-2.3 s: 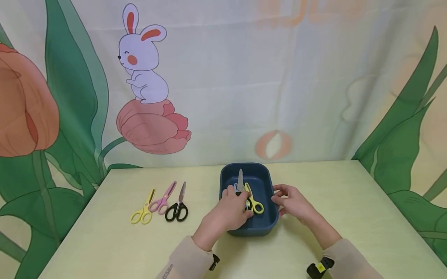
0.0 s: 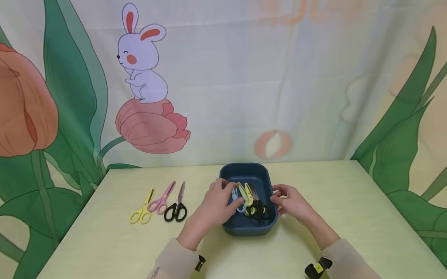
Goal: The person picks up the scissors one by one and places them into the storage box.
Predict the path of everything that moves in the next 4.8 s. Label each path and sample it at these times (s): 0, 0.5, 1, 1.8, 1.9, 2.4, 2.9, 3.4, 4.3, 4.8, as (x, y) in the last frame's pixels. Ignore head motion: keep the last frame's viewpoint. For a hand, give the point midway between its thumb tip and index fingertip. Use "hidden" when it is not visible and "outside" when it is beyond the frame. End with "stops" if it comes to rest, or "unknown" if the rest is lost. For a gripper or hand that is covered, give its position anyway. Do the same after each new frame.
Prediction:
black-handled scissors: (178, 202) (178, 202) (180, 196) (181, 196) (181, 196) (178, 193) (185, 186) (194, 180) (220, 179) (232, 180)
left hand: (234, 186) (205, 185) (189, 199) (186, 206) (186, 206) (187, 201) (193, 191) (202, 185) (225, 184) (235, 185)

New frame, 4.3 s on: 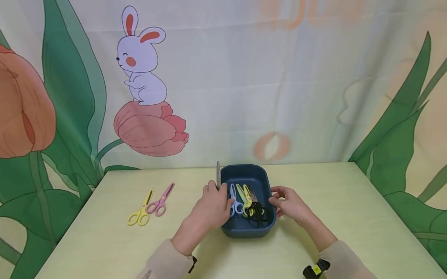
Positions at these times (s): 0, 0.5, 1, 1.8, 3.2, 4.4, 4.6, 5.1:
black-handled scissors: (219, 181) (231, 182) (234, 186) (233, 192) (233, 205) stops
left hand: (224, 187) (234, 187) (235, 192) (237, 200) (216, 183) (173, 195) (173, 200) (171, 200)

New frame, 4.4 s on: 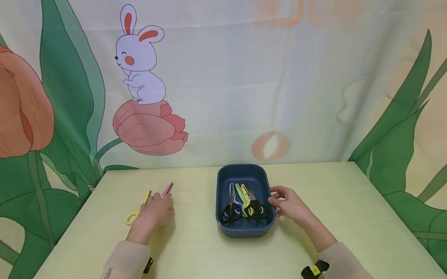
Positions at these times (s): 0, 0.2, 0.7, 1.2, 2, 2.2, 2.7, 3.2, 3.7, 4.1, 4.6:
pink scissors: (165, 193) (165, 193) (165, 194) (164, 194) (165, 194) (165, 194) (170, 188) (181, 179) (191, 173) (203, 173) (223, 174)
left hand: (173, 195) (172, 199) (171, 200) (171, 202) (171, 204) (172, 204) (179, 197) (187, 189) (196, 184) (205, 183) (223, 185)

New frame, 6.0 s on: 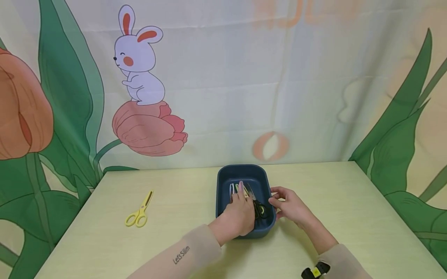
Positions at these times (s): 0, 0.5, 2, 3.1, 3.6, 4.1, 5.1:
pink scissors: (241, 191) (239, 191) (240, 200) stops
left hand: (242, 199) (243, 198) (193, 191) (152, 208) stops

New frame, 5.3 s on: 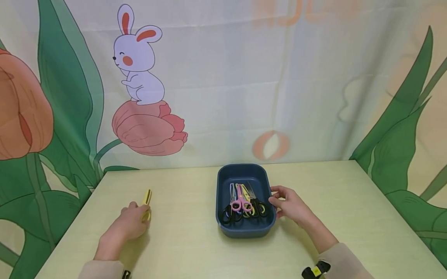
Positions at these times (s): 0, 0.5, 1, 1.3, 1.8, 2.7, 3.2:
yellow scissors: (146, 206) (158, 197) (176, 184) (189, 179) (208, 176) (242, 186) (252, 191)
left hand: (153, 206) (165, 201) (183, 191) (194, 187) (210, 185) (240, 197) (250, 201)

